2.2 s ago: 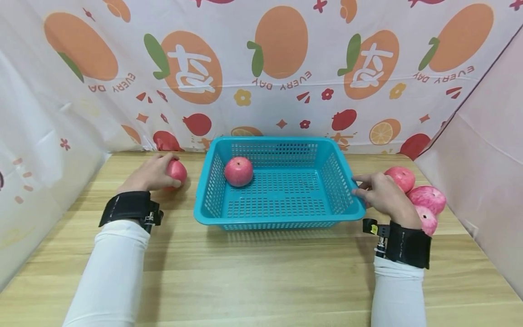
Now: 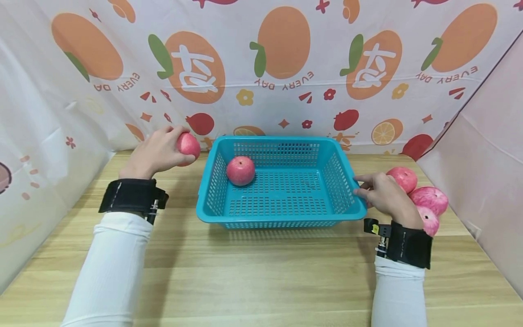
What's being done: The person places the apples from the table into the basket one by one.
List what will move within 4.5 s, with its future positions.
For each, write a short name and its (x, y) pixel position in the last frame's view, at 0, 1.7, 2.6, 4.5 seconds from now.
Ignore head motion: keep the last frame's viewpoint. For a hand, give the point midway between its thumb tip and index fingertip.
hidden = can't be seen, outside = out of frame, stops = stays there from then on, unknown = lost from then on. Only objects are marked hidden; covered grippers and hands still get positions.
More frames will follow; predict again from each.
red apple: (186, 147) (208, 135) (218, 134) (240, 143)
left hand: (177, 145) (199, 133) (209, 133) (233, 143)

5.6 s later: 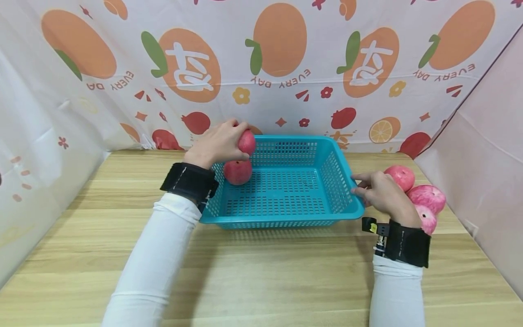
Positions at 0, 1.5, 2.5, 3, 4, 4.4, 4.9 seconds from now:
red apple: (243, 144) (252, 149) (258, 152) (261, 154) (267, 159) (269, 161) (270, 164)
left hand: (237, 145) (246, 148) (251, 153) (254, 154) (260, 157) stops

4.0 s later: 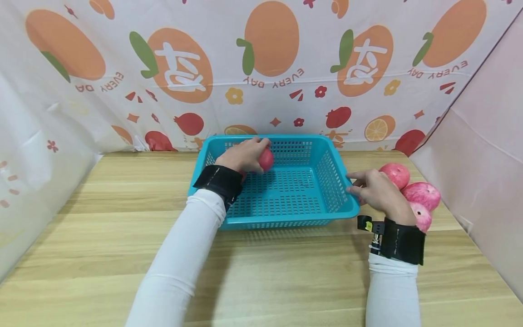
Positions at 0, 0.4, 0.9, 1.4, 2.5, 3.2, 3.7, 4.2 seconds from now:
red apple: (261, 160) (264, 162) (264, 165) (264, 167) (263, 173) stops
left hand: (255, 158) (257, 160) (257, 161) (256, 164) (255, 170) (255, 169) (260, 160) (263, 161)

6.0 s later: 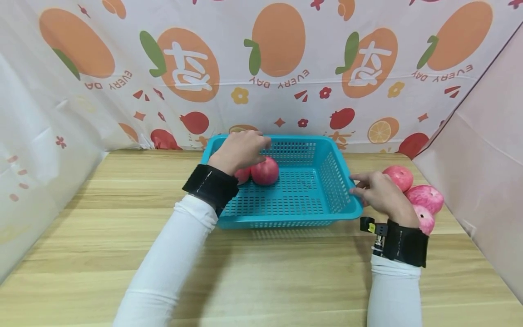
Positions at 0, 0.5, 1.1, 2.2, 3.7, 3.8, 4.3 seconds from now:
left hand: (255, 155) (245, 152) (234, 152) (209, 148) (188, 163) (189, 164) (194, 168)

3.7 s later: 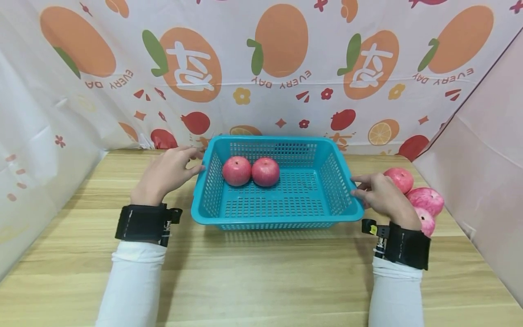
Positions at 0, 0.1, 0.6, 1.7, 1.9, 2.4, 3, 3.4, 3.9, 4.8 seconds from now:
right hand: (339, 188) (339, 188) (339, 188) (339, 188) (339, 188) (350, 186) (381, 190) (398, 191) (399, 196) (389, 206)

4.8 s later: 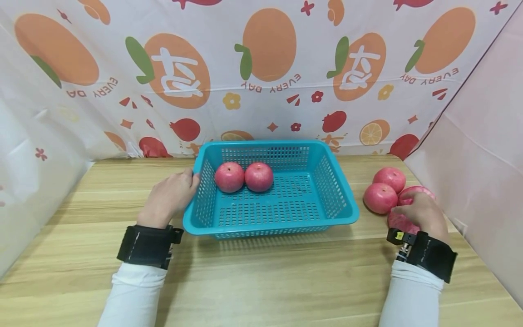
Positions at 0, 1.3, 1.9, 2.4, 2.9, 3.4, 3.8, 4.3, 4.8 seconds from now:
pink streaked apple: (407, 222) (405, 221) (403, 222) (401, 221) (401, 220) (404, 212) (398, 191) (389, 180) (380, 176)
right hand: (383, 206) (377, 219) (377, 219) (381, 223) (380, 227) (383, 215) (386, 183) (381, 171) (372, 166)

